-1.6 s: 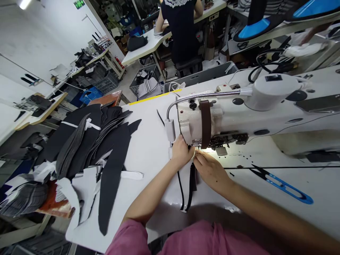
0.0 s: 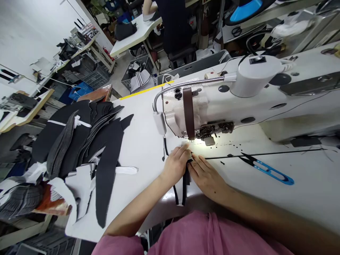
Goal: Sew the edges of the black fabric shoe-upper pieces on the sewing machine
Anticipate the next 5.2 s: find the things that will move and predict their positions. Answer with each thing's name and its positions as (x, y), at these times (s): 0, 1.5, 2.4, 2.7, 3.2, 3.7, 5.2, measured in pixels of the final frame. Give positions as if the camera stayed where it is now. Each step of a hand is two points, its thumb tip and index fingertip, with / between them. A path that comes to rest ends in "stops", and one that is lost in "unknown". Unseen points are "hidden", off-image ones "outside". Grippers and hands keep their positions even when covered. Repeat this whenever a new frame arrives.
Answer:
grey shoe-upper piece with black edging: (176, 150) (177, 143) (174, 138) (174, 136) (168, 131) (148, 135) (168, 123)
left hand: (184, 158)/(192, 154) (182, 151)/(193, 146) (182, 145)/(189, 148) (183, 145)/(189, 142) (177, 140)/(180, 141) (186, 154)/(188, 148) (179, 149)/(185, 146)
right hand: (195, 171)/(188, 163) (190, 163)/(186, 155) (191, 158)/(187, 154) (207, 142)/(207, 142) (189, 155)/(182, 151) (200, 154)/(193, 156) (220, 144)/(216, 142)

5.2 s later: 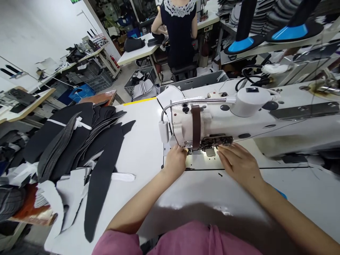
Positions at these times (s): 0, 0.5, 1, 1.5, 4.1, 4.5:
grey shoe-upper piece with black edging: (171, 131) (159, 98) (171, 142) (169, 151) hidden hidden
left hand: (179, 157)/(186, 155) (170, 155)/(175, 152) (174, 171)/(180, 168) (188, 187)/(188, 187) unknown
right hand: (220, 156)/(216, 153) outside (274, 179)/(263, 176) (222, 152)/(218, 153) (210, 156)/(215, 155) (204, 154)/(209, 155)

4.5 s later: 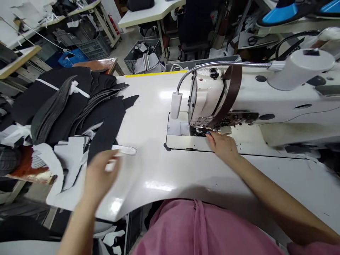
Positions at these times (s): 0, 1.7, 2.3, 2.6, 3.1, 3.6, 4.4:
empty metal bobbin: hidden hidden outside (328, 164) (298, 165) hidden hidden
left hand: (138, 156)/(142, 150) (205, 144)/(206, 139) outside (321, 169)/(338, 157) (296, 168)/(308, 159) unknown
right hand: (208, 136)/(212, 139) (215, 137)/(205, 133) unknown

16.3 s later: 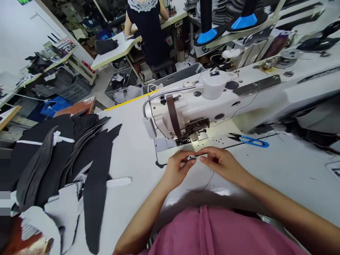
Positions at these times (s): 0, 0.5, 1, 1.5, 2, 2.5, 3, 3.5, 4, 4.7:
metal bobbin wound with black thread: (191, 158) (190, 158) (183, 162) (179, 154) (176, 154) (180, 156) (184, 144) hidden hidden hidden
left hand: (196, 161)/(198, 155) (195, 159)/(192, 156) (191, 167)/(185, 157) (180, 155)/(180, 151) (176, 153)/(179, 152) (177, 153)/(175, 148) (180, 148)/(181, 142) (179, 150)/(181, 143) (184, 151)/(188, 146) (163, 136)/(170, 139)
right hand: (201, 157)/(199, 157) (193, 158)/(187, 156) (193, 168)/(182, 161) (184, 154)/(180, 153) (178, 151)/(175, 147) (183, 158)/(178, 151) (185, 141)/(189, 142) (195, 144)/(188, 141) (204, 157)/(199, 158) (184, 151)/(181, 144)

